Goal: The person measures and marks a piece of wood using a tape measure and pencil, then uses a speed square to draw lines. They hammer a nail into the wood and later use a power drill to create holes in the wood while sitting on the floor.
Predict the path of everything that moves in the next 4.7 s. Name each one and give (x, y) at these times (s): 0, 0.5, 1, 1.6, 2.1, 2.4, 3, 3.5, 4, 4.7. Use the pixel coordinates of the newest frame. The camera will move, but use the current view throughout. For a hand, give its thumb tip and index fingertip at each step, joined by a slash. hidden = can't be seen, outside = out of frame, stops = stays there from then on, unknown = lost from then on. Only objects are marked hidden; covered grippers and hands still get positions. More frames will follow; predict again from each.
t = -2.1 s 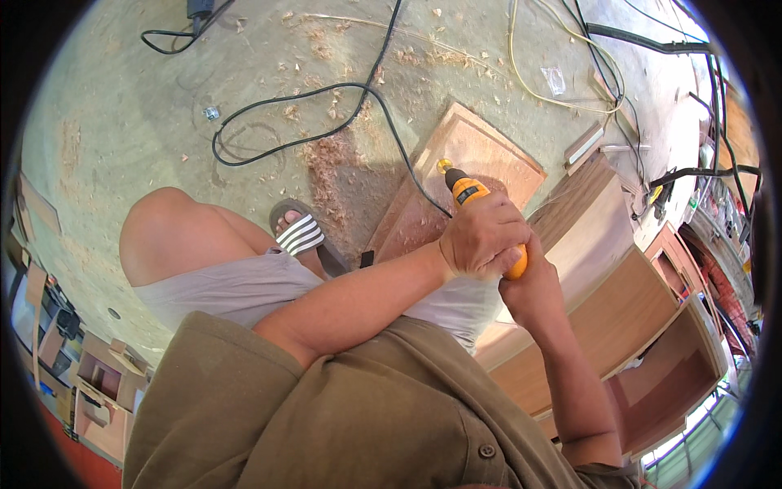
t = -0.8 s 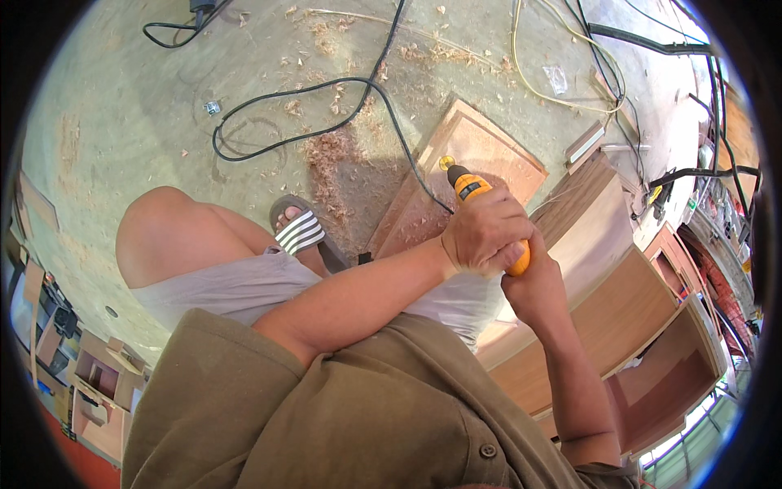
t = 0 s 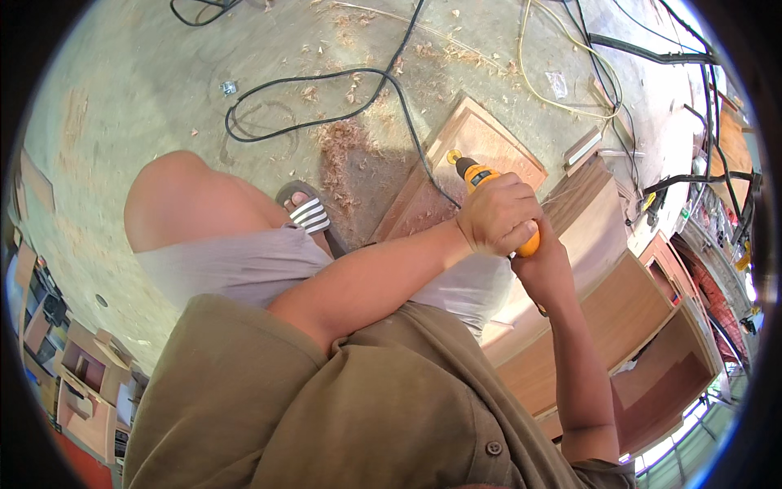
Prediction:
orange corded power drill: (494, 192) (495, 195) (497, 195) (503, 196) (523, 211) (511, 209) (501, 200) (498, 199) (499, 192) (500, 190)
left hand: (531, 229)/(532, 218) (535, 229)/(534, 216) (539, 222)/(533, 214) (547, 219)/(539, 215) (570, 255)/(562, 249) (562, 248)/(556, 243) (548, 223)/(541, 220) (542, 226)/(536, 223) (542, 216)/(536, 211) (541, 219)/(538, 211)
right hand: (521, 254)/(529, 211) (521, 252)/(526, 213) (519, 252)/(527, 218) (524, 258)/(530, 226) (530, 286)/(539, 263) (524, 281)/(531, 258) (516, 262)/(523, 237) (512, 264)/(520, 239) (519, 252)/(524, 225) (526, 251)/(529, 224)

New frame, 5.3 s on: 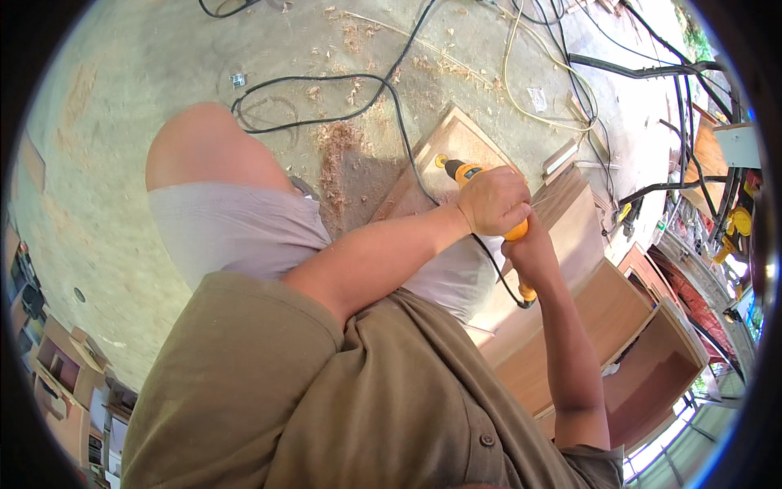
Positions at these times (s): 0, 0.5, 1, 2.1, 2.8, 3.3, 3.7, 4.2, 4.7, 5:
orange corded power drill: (484, 188) (500, 200) (531, 243) (515, 339) (472, 241) (461, 232) (463, 231) (467, 259) stops
left hand: (524, 209)/(521, 204) (553, 224)/(544, 223) (567, 308)/(561, 298) (449, 392)/(453, 384) (357, 255)/(376, 234) (337, 279)/(348, 253) (354, 274)/(351, 255) (400, 248)/(429, 202) (280, 254)/(327, 222) (330, 250)/(336, 182)
right hand: (510, 241)/(513, 215) (523, 263)/(529, 238) (525, 327)/(525, 291) (494, 333)/(484, 302) (456, 233)/(469, 244) (446, 220)/(462, 236) (445, 220)/(463, 238) (443, 388)/(451, 371) (403, 402)/(412, 382) (346, 389)/(342, 376)

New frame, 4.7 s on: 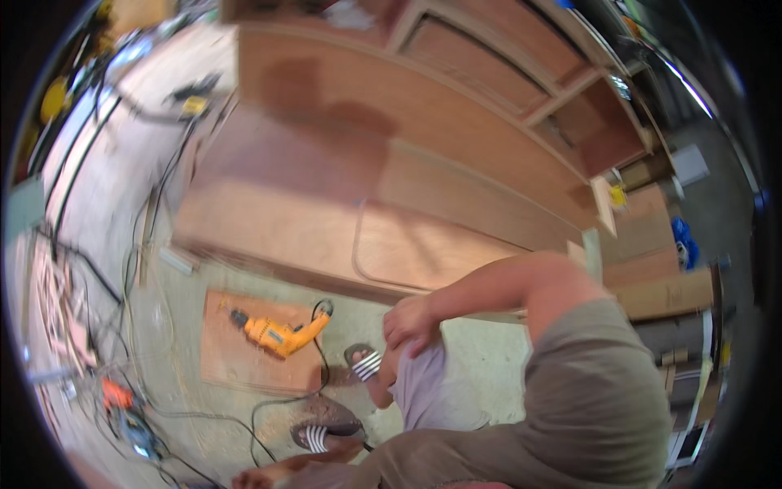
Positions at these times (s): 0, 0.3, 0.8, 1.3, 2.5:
left hand: outside/(266, 480) (281, 470)/(259, 466) outside/(245, 482) (413, 470)/(423, 462) (556, 122)/(535, 144)
right hand: (413, 357)/(394, 348) (394, 423)/(400, 408) (488, 381)/(480, 361) (542, 383)/(543, 387) (625, 150)/(623, 155)

